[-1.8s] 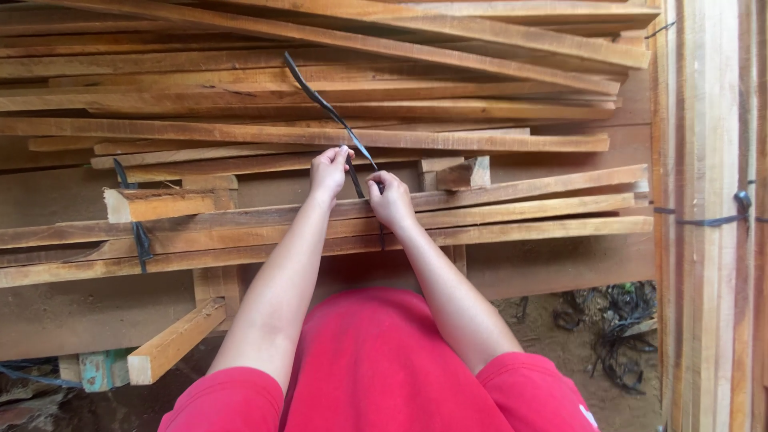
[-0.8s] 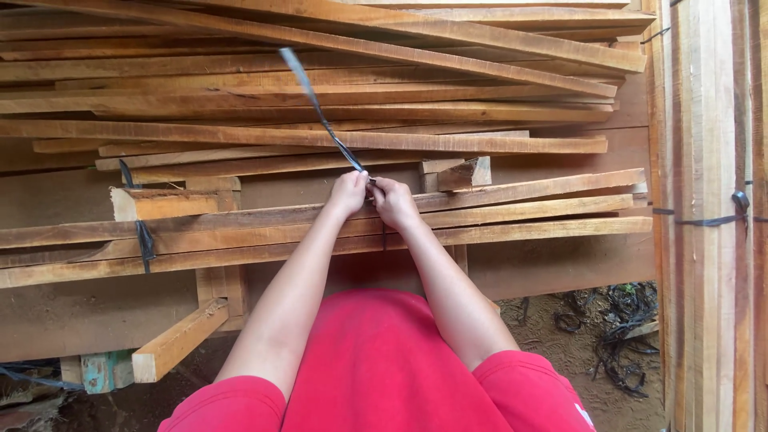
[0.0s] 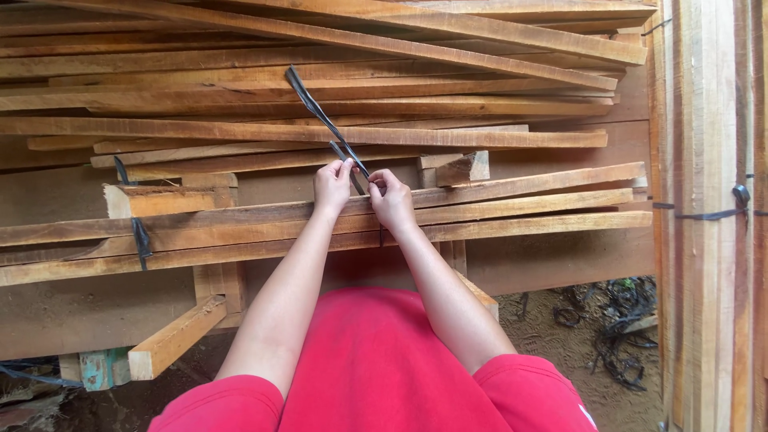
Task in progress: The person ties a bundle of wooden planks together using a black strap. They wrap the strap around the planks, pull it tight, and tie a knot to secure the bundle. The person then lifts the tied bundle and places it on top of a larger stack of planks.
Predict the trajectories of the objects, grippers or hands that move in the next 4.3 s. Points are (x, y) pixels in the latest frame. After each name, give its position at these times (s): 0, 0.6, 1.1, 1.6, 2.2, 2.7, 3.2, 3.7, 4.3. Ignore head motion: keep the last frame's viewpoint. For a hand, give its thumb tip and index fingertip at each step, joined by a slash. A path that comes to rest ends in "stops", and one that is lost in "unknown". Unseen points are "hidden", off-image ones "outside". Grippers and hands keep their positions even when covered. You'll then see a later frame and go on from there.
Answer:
black strap: (360, 170) (366, 165) (371, 176) (370, 175) (366, 181) (371, 172) (372, 197) stops
left hand: (350, 162)/(357, 170) (377, 171)/(378, 181) (366, 173)/(369, 186) (370, 178)/(372, 177) (373, 170)/(371, 179) (373, 163)/(372, 174) (379, 163)/(382, 175) (371, 158)/(378, 168) (380, 192)/(378, 200)
right hand: (373, 187)/(371, 182) (374, 181)/(369, 181) (381, 174)/(373, 181) (375, 177)/(386, 182) (371, 191)/(371, 185) (376, 180)/(373, 191) (371, 217)/(372, 219) (375, 219)/(373, 222) (376, 224)/(376, 223)

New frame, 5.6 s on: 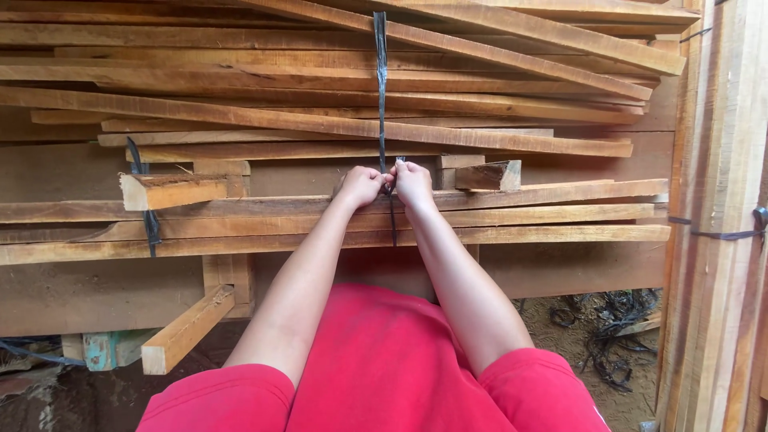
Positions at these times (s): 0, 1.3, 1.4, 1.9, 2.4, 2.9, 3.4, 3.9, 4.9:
left hand: (384, 180)/(386, 188) (393, 166)/(396, 176) (394, 163)/(399, 178) (393, 190)/(391, 192) (393, 183)/(391, 185) (381, 163)/(387, 171) (387, 156)/(402, 156) (383, 194)/(385, 191) (389, 193)/(389, 191)
right hand: (400, 163)/(390, 171) (399, 200)/(391, 213) (401, 193)/(391, 206) (387, 219)/(391, 198) (388, 207)/(383, 209) (393, 181)/(401, 177) (392, 182)/(384, 188) (393, 183)/(388, 190) (397, 195)/(395, 191)

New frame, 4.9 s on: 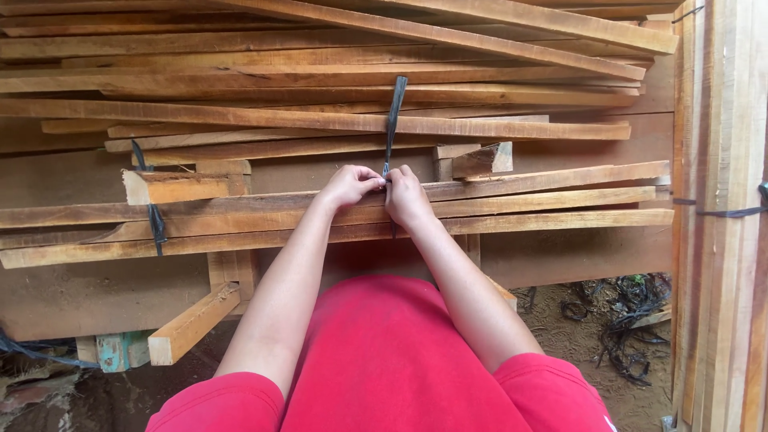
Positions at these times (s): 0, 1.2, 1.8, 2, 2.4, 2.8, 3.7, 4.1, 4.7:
black strap: (388, 176) (389, 182) (387, 190) (387, 188) (387, 184) (386, 187) (389, 191) (388, 190) (375, 202)
left hand: (382, 186)/(383, 184) (387, 174)/(383, 176) (395, 169)/(385, 173) (391, 170)/(392, 176) (383, 166)/(389, 172) (383, 162)/(385, 166) (388, 159)/(391, 164) (386, 153)/(393, 163) (305, 189)/(298, 181)
right hand: (390, 186)/(388, 183) (389, 187)/(397, 193) (389, 204)/(394, 211) (389, 196)/(386, 198) (404, 193)/(395, 198) (391, 208)/(386, 220) (397, 208)/(386, 219) (395, 211)/(384, 218) (376, 177)/(386, 168)

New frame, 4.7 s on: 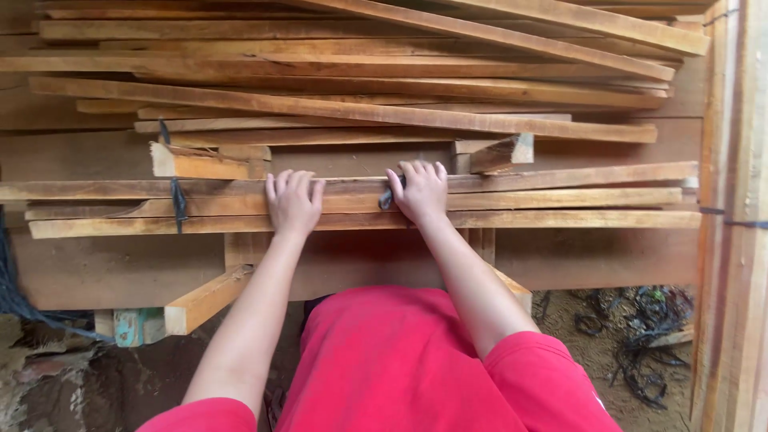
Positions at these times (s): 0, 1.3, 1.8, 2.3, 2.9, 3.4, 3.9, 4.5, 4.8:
bundle of wooden planks: (334, 204) (323, 215) (319, 232) (325, 235) (330, 245) (334, 249) (335, 253) (327, 251) (326, 252)
black strap: (388, 198) (418, 199) (423, 241) (443, 242) (445, 252) (447, 261) (452, 262) (406, 264) (399, 268)
left hand: (319, 183)/(313, 176) (322, 218)/(314, 197) (324, 258)/(313, 226) (311, 258)/(305, 218) (304, 267)/(308, 233) (307, 265)/(313, 231) (309, 272)/(316, 236) (309, 274)/(311, 294) (281, 224)/(303, 258)
right hand: (389, 173)/(399, 165) (342, 234)/(356, 192) (349, 256)/(359, 213) (366, 259)/(373, 220) (370, 265)/(374, 229) (376, 269)/(379, 234) (373, 273)/(377, 239) (337, 231)/(372, 238) (340, 226)/(370, 232)

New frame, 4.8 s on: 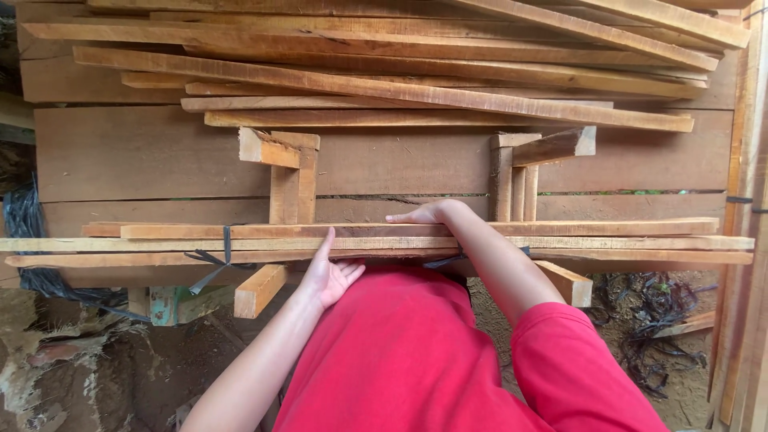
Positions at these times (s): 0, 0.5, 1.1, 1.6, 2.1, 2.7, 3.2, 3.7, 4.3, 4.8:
bundle of wooden planks: (366, 242) (364, 241) (363, 194) (363, 203) (365, 184) (364, 191) (356, 195) (360, 192) (362, 204) (358, 192)
black strap: (446, 260) (453, 258) (454, 231) (457, 229) (459, 196) (484, 199) (463, 194) (450, 190) (468, 170) (467, 161)
left hand: (332, 217)/(346, 249) (335, 222)/(347, 245) (321, 182)/(341, 195) (328, 189)/(342, 212) (325, 172)/(337, 201) (319, 185)/(334, 193) (326, 173)/(335, 204) (326, 184)/(337, 198) (316, 202)/(332, 205) (318, 184)/(329, 195)
right hand: (387, 217)/(410, 222) (383, 219)/(415, 222) (380, 185)/(412, 175) (382, 185)/(415, 186) (397, 153)/(423, 169) (397, 217)/(397, 162) (397, 214)/(404, 174) (388, 200)/(402, 174) (395, 233)/(405, 165) (441, 223)/(432, 164)

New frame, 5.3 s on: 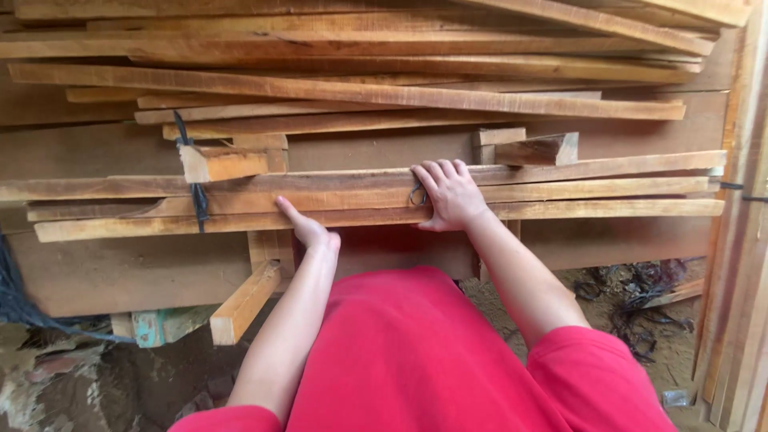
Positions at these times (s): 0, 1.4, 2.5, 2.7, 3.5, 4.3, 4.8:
bundle of wooden planks: (336, 199) (338, 206) (737, 229) outside outside outside outside
black strap: (420, 194) (453, 178) outside outside (764, 313) (754, 268) outside
left hand: (276, 197)/(292, 209) (259, 208)/(281, 204) outside/(667, 156) outside/(719, 141) outside outside outside
right hand: (423, 227)/(417, 165) (438, 193)/(459, 184) outside outside outside/(707, 306) outside/(699, 279) (713, 303)/(754, 294)

